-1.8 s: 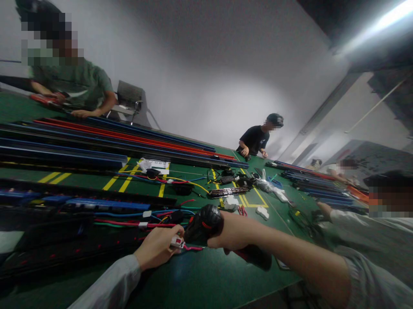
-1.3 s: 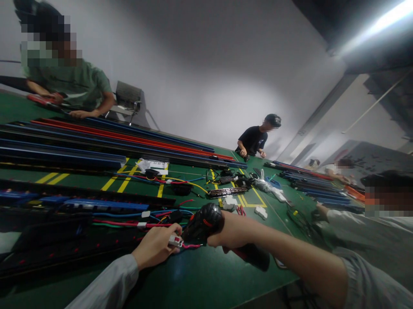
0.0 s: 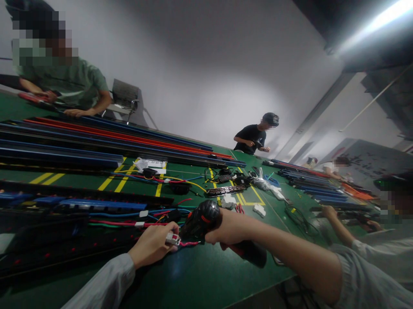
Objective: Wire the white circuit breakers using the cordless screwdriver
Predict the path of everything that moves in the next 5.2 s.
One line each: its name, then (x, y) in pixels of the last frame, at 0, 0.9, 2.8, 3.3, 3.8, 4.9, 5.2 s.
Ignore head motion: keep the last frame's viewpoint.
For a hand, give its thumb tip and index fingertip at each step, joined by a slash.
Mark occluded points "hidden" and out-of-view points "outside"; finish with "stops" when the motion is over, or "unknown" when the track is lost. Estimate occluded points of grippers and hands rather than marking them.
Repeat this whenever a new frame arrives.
black and orange cordless screwdriver: (209, 221) (236, 237) stops
white circuit breaker: (172, 239) (172, 240) (200, 217) (201, 212) hidden (196, 235) (171, 232)
left hand: (175, 246)/(177, 233) (175, 248)/(177, 237) (156, 230)/(158, 229) (158, 230)/(160, 230) (157, 231)/(160, 230) (153, 232)/(156, 230) (150, 231)/(154, 231)
right hand: (211, 240)/(207, 237) (246, 247)/(240, 223) (198, 224)/(199, 219) (203, 221)/(196, 229) unknown

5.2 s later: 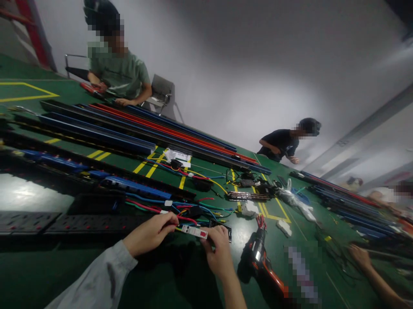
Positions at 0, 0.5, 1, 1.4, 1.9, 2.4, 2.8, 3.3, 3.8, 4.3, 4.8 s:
white circuit breaker: (195, 232) (190, 234) (190, 232) (188, 233) (189, 234) (191, 234) (193, 233) (194, 237) (196, 242) (195, 244) (194, 246)
left hand: (176, 226)/(179, 226) (175, 226)/(178, 227) (175, 226)/(177, 227) (175, 226)/(177, 228) (175, 229)/(179, 229) (175, 228)/(178, 228) (175, 231)/(179, 233) (177, 235)/(181, 236) (179, 240)/(185, 238) (178, 238)/(181, 245) (174, 242)/(181, 247)
right hand: (204, 239)/(201, 230) (201, 238)/(196, 227) (202, 235)/(197, 226) (202, 236)/(194, 226) (206, 237)/(194, 226) (201, 240)/(194, 226) (200, 239)/(201, 237) (202, 243)/(203, 243) (202, 247)/(199, 239) (203, 250)/(201, 245) (202, 253)/(203, 254)

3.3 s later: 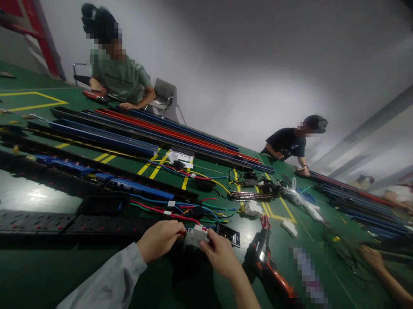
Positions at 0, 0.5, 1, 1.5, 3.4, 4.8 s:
black and orange cordless screwdriver: (262, 254) (262, 254) (262, 254) (262, 254) (287, 266) (257, 254)
white circuit breaker: (196, 237) (198, 242) (198, 244) (196, 246) (198, 247) (195, 246)
left hand: (179, 234)/(184, 236) (182, 239)/(187, 238) (180, 237)/(183, 245) (176, 241)/(184, 246) (187, 249)/(189, 243) (184, 223)/(187, 216)
right hand: (204, 243)/(205, 242) (204, 246)/(201, 238) (205, 250)/(203, 244) (204, 252)/(205, 253) (280, 271)/(287, 255) (269, 274)/(263, 239)

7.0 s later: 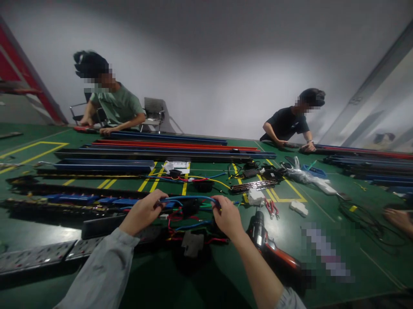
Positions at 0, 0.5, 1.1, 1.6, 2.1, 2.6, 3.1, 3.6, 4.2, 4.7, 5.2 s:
white circuit breaker: (192, 245) (192, 245) (192, 245) (192, 245) (191, 242) (201, 238) (195, 260) (199, 264) stops
colored wire bundle with black module: (190, 207) (188, 213) (184, 223) (191, 214) (192, 214) (193, 217) (193, 217) (195, 208) (193, 215) (191, 221) (194, 221)
left hand: (163, 203)/(168, 197) (168, 205)/(171, 201) (170, 219)/(171, 206) (174, 207)/(182, 201) (173, 210)/(182, 200) (177, 235)/(178, 235) (174, 251)/(174, 252) (195, 221)/(197, 201) (192, 214)/(193, 208) (193, 217)/(194, 213) (196, 226)/(196, 212)
right hand: (214, 204)/(212, 199) (200, 217)/(205, 207) (190, 225)/(194, 207) (200, 209)/(199, 209) (188, 263)/(192, 232) (201, 240)/(198, 227) (193, 275)/(192, 242) (215, 234)/(211, 223) (224, 237)/(218, 227) (227, 249)/(219, 236) (275, 259)/(270, 235)

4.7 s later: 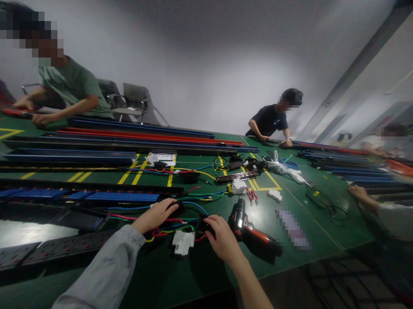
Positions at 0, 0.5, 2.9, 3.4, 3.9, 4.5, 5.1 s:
black and orange cordless screwdriver: (241, 223) (240, 223) (228, 273) (225, 274) (226, 278) (227, 283) (233, 276)
left hand: (177, 206)/(178, 202) (180, 214)/(180, 201) (210, 282)/(215, 241) (205, 268)/(211, 235) (197, 261)/(182, 238) (210, 274)/(210, 261) (216, 256)/(219, 249)
right hand: (210, 231)/(202, 221) (251, 237)/(248, 217) (213, 293)/(207, 296) (205, 284)/(203, 266) unknown

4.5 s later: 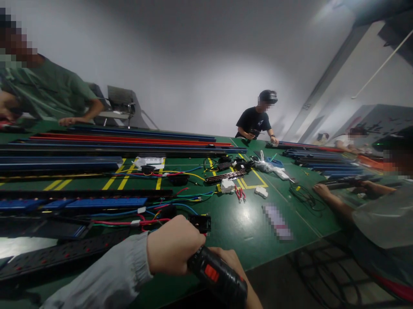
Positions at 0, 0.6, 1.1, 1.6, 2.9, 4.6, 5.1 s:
black and orange cordless screwdriver: (212, 272) (217, 264) (221, 265) (219, 263) (224, 262) (222, 264) (222, 259)
left hand: (195, 264)/(195, 253) (202, 249)/(204, 242) (204, 276)/(208, 247) (204, 266)/(206, 246) (207, 254)/(217, 241) (199, 260)/(203, 254) (202, 247)/(210, 230)

